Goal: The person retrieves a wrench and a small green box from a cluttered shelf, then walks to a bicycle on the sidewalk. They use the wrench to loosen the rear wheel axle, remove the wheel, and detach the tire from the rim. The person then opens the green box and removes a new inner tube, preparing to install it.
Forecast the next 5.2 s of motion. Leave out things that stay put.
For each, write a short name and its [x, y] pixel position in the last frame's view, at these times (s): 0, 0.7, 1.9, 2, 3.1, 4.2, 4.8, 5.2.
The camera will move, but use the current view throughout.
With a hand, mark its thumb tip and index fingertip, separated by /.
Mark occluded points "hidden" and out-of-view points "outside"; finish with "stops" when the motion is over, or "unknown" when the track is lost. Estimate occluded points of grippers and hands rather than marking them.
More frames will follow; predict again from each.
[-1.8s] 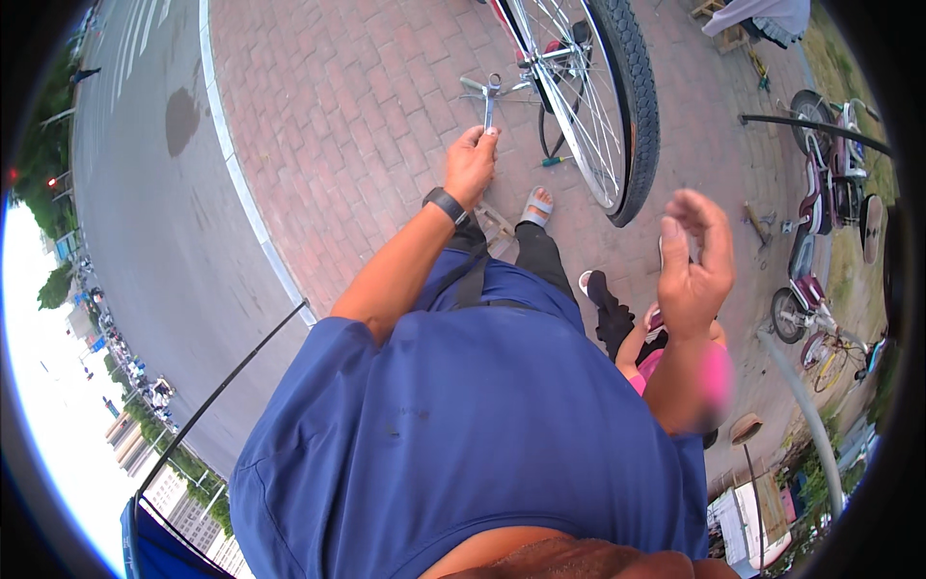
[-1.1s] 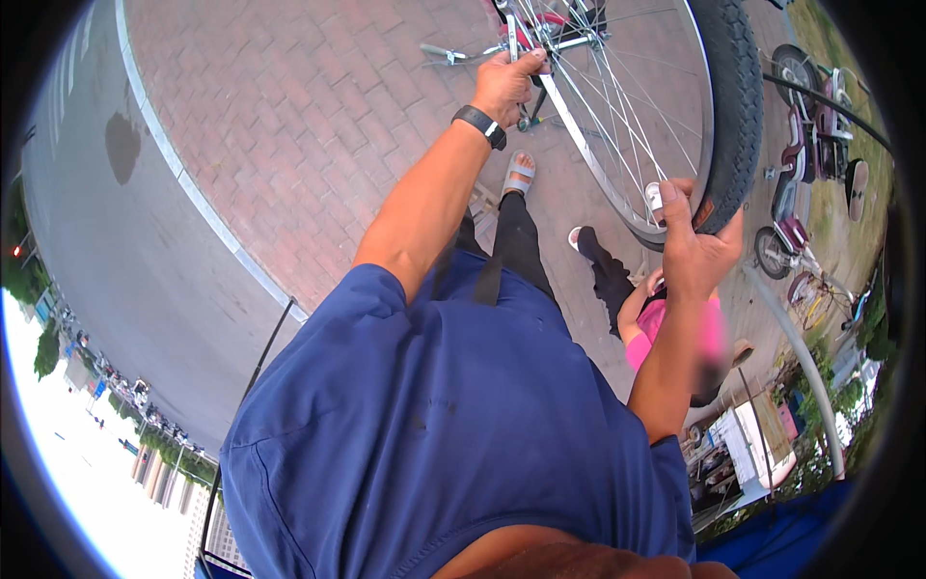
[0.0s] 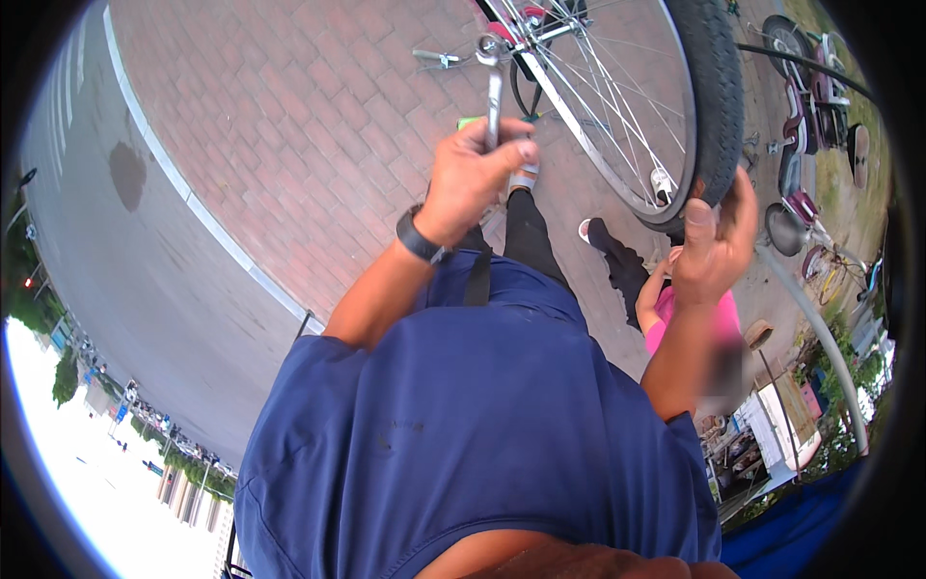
silver offset ring wrench: [495, 98] [576, 156] [515, 81] [515, 82] [527, 106] [458, 12] [466, 36] [527, 117]
bicycle wheel with black tire: [637, 90] [638, 105] [653, 95] [653, 96] [639, 100] [627, 71] [638, 72] [641, 81]
left hand: [528, 146]/[528, 131] [562, 194]/[567, 171] [520, 100]/[501, 77] [522, 99]/[503, 76] [555, 147]/[563, 165] [456, 40]/[502, 27] [490, 87]/[519, 50] [535, 163]/[561, 138]
right hand: [700, 199]/[718, 172] [690, 225]/[669, 223] [666, 170]/[680, 151] [667, 170]/[681, 150] [655, 153]/[659, 142] [656, 171]/[667, 152] stops

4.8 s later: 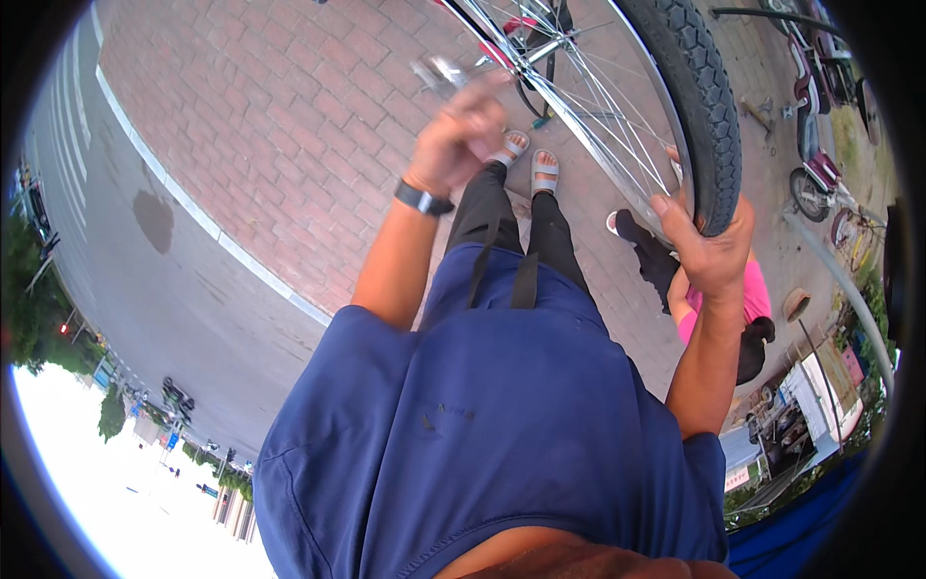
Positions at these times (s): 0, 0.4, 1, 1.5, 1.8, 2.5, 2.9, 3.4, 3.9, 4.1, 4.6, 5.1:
silver offset ring wrench: [451, 75] [531, 137] [536, 133] [526, 120] [469, 59] [511, 146] [500, 123] [492, 117] stops
bicycle wheel with black tire: [629, 90] [633, 98] [634, 101] [631, 95] [633, 95] [631, 95] [617, 86] [516, 50] [463, 47] [466, 46] [494, 46] [515, 24]
left hand: [483, 127]/[508, 77] [545, 184]/[568, 153] [540, 154]/[551, 127] [523, 126]/[522, 99] [476, 87]/[494, 56] [499, 93]/[503, 96] [502, 74]/[500, 72] [471, 61]/[477, 62] [460, 62]/[469, 56] [460, 64]/[469, 57] [474, 67]/[479, 78] [473, 68]/[483, 74]
right hand: [661, 201]/[671, 176] [660, 197]/[668, 172] [661, 197]/[670, 172] [661, 197]/[673, 179] [664, 198]/[672, 179] [663, 197]/[674, 183] [660, 190]/[669, 154] [634, 190]/[645, 146] [619, 201]/[630, 148] [622, 202]/[635, 153] [628, 195]/[644, 149] [632, 199]/[650, 152]

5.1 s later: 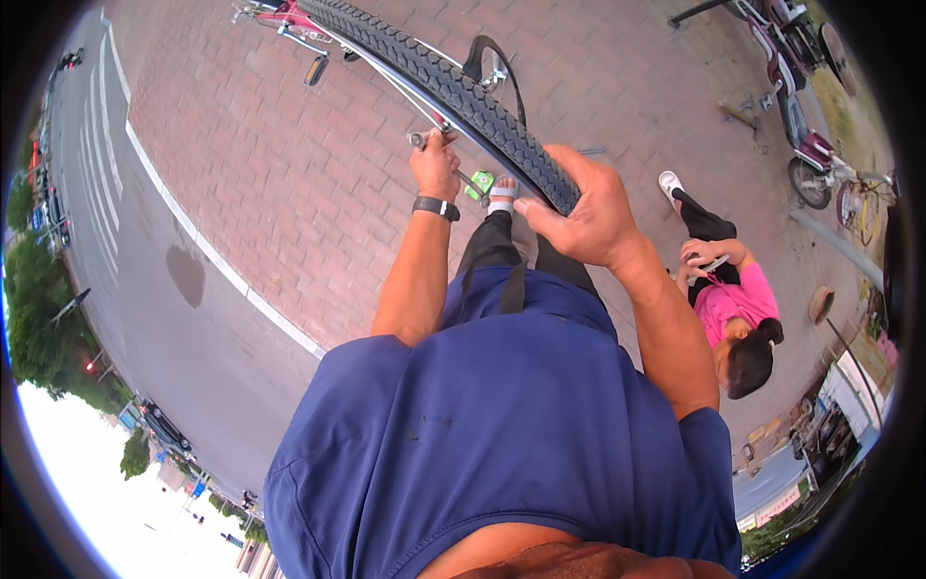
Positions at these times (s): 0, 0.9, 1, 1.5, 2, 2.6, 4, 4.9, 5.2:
silver offset ring wrench: [451, 166] [454, 161] [454, 168] [452, 167] [451, 164] [449, 169] hidden [532, 241] [550, 264]
bicycle wheel with black tire: [449, 84] [506, 107] [509, 109] [514, 115] [513, 118] [515, 118] [462, 156] stops
left hand: [430, 127]/[440, 131] [431, 117]/[442, 124] [433, 121]/[443, 127] [434, 123]/[442, 128] [433, 120]/[440, 122] [431, 122]/[441, 127] [541, 244]/[542, 236] [544, 231]/[545, 238] [552, 235]/[557, 244]
right hand: [526, 205]/[536, 161] [533, 198]/[535, 158] [535, 197]/[535, 159] [537, 198]/[537, 162] [536, 197]/[536, 159] [533, 198]/[536, 163] [589, 228]/[588, 237] [581, 182]/[583, 179] [568, 229]/[567, 228]

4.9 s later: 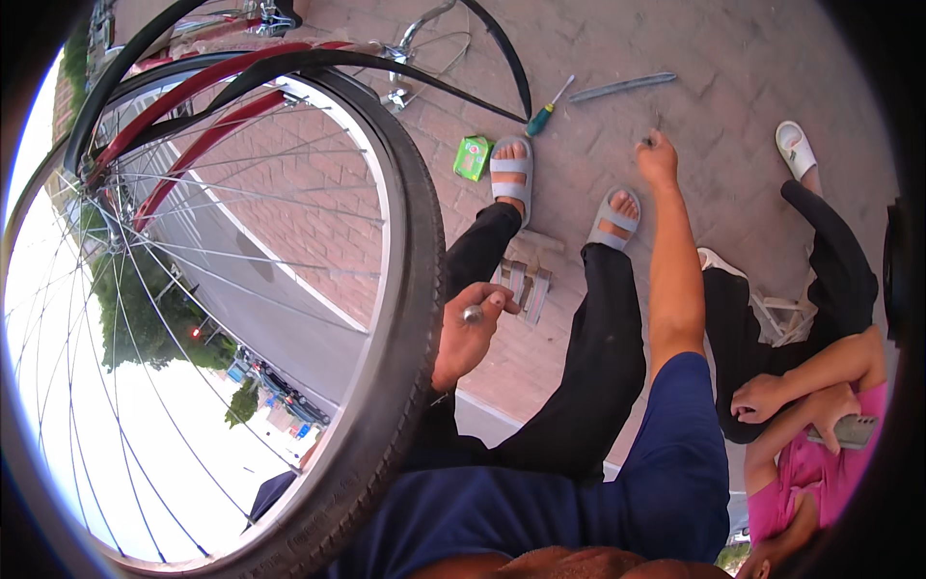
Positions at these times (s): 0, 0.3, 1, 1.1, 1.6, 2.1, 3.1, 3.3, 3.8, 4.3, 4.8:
silver offset ring wrench: [475, 313] [492, 370] [583, 361] [372, 341] [132, 169] [85, 193] [96, 186] [102, 198] [327, 84] [223, 33] [71, 155]
bicycle wheel with black tire: [203, 289] [203, 289] [203, 289] [203, 289] [85, 311] [91, 322] [92, 333] [101, 335] [88, 380] [99, 408] [81, 383]
left hand: [500, 293]/[511, 299] [498, 317]/[520, 325] [187, 397]/[215, 372] [104, 426]/[103, 366] unknown
right hand: [638, 141]/[644, 133] [602, 242]/[605, 234] [592, 454]/[613, 442] [462, 495]/[512, 470] [146, 237]/[172, 202] [84, 231]/[102, 230] [97, 245]/[111, 218] [102, 262]/[108, 236] [356, 124]/[348, 91] [217, 29]/[213, 27] [54, 144]/[59, 129]

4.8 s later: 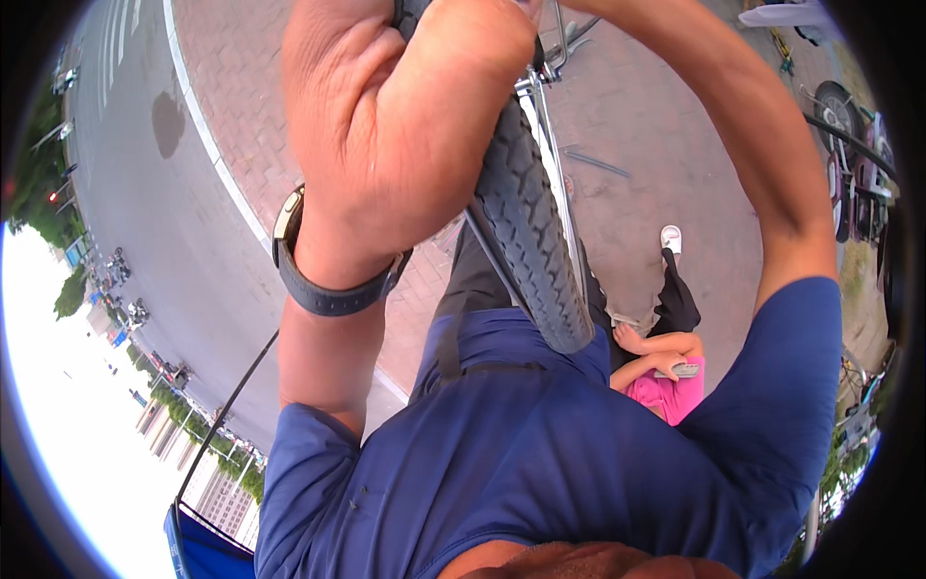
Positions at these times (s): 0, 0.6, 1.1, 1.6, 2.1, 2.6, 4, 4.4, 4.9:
silver offset ring wrench: [560, 29] [571, 90] [566, 82] [561, 73] [582, 66] [592, 98] [585, 112] [587, 110] [581, 105]
bicycle wheel with black tire: [518, 166] [520, 187] [531, 217] [528, 174] [533, 186] [538, 197] [544, 210] [549, 208] hidden
left hand: outside [549, 70]/outside [570, 83]/outside [541, 117]/outside [597, 116]/outside [683, 97]/outside [769, 179]/outside [758, 165]/outside unknown
right hand: outside [573, 108]/[574, 106] [614, 56]/[615, 47] [543, 84]/[540, 70] [563, 59]/[558, 61] [550, 66]/[553, 72] [556, 72]/[547, 69] [557, 74]/[546, 66] [548, 70]/[539, 65]

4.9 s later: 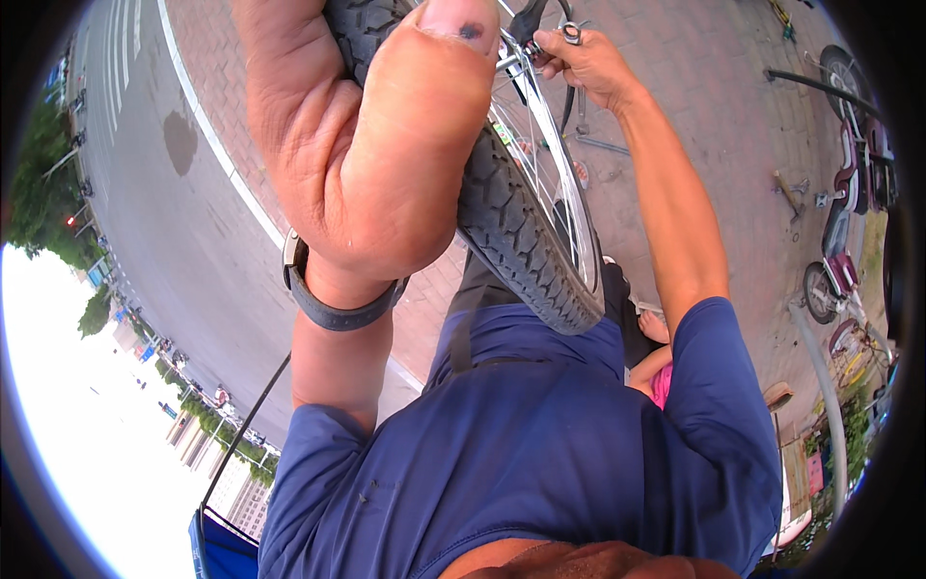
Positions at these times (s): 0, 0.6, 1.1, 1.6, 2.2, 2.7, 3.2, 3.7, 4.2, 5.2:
bicycle wheel with black tire: hidden hidden hidden hidden [506, 184] [523, 195] [514, 189] [501, 197] stops

